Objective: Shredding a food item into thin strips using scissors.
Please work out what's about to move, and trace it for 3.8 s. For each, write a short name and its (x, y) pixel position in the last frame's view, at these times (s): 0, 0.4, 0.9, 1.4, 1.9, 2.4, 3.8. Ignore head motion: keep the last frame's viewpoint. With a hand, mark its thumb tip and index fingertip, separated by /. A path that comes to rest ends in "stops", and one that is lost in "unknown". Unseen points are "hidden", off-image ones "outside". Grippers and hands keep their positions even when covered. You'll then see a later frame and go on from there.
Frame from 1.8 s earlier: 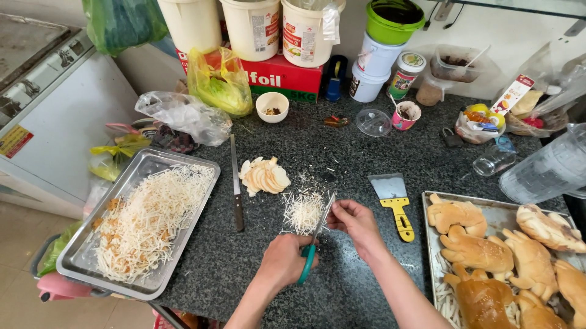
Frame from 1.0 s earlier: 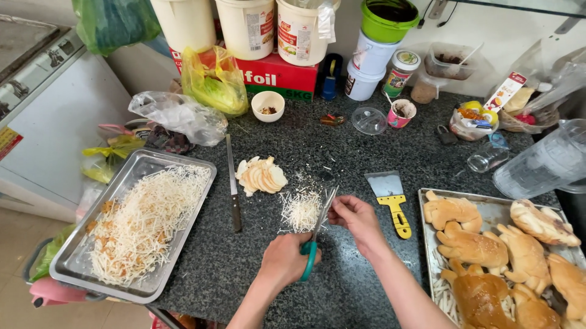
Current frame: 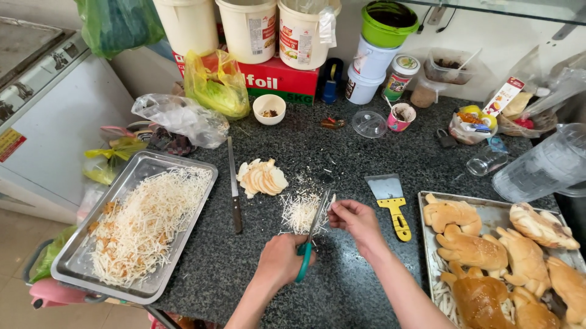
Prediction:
teal-handled scissors: (309, 238) (313, 238) (312, 240) (308, 236) (316, 240) (314, 243) (248, 211)
left hand: (310, 258)/(309, 256) (316, 257)/(311, 255) (313, 258)/(314, 245) (312, 255)/(310, 251) (318, 257)/(317, 248) (314, 263)/(314, 251) (253, 224)/(249, 214)
right hand: (334, 208)/(331, 206) (333, 208)/(329, 203) (332, 208)/(328, 205) (334, 207)/(330, 205) (334, 206)/(331, 202) (331, 213)/(328, 210) (300, 170)/(304, 166)

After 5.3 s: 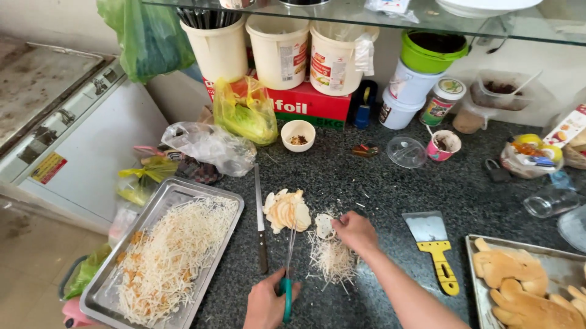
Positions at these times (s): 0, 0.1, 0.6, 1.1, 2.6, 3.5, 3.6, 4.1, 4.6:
teal-handled scissors: (287, 272) (287, 273) (293, 277) (325, 302) (348, 315) stops
small stack of round bread slices: (325, 225) (326, 224) (331, 229) (377, 272) (376, 286) (383, 282) (382, 283) (380, 286) (376, 286)
left hand: (298, 290)/(287, 278) (296, 289)/(286, 278) (302, 295)/(290, 281) (331, 326)/(321, 299) outside/(349, 323) outside outside outside outside/(349, 328)
right hand: (333, 222)/(342, 224) (328, 221)/(346, 222) (330, 231)/(336, 226) (373, 270)/(366, 262) (365, 285)/(362, 280) (372, 281)/(367, 273) (372, 282)/(366, 273) (369, 285)/(365, 279) (365, 287)/(360, 280)

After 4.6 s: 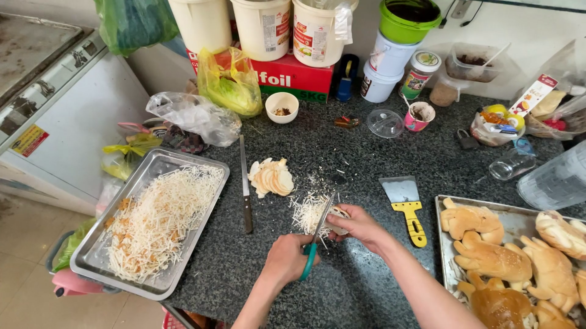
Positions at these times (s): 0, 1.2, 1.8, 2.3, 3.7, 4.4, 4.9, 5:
teal-handled scissors: (314, 239) (315, 238) (313, 240) (316, 238) (302, 238) (312, 235) stops
small stack of round bread slices: (338, 220) (339, 218) (346, 212) (344, 211) (365, 198) (350, 203) (348, 210) (348, 210)
left hand: (314, 262)/(315, 251) (316, 259)/(316, 249) (315, 263)/(312, 248) (317, 258)/(316, 252) (306, 256)/(302, 240) (316, 255)/(311, 234) (320, 258)/(316, 243) (320, 258)/(317, 244)
right hand: (328, 220)/(326, 218) (329, 218)/(327, 216) (337, 213)/(333, 210) (335, 212)/(331, 209) (358, 197)/(357, 195) (341, 202)/(339, 202) (338, 210)/(334, 207) (338, 209)/(334, 207)

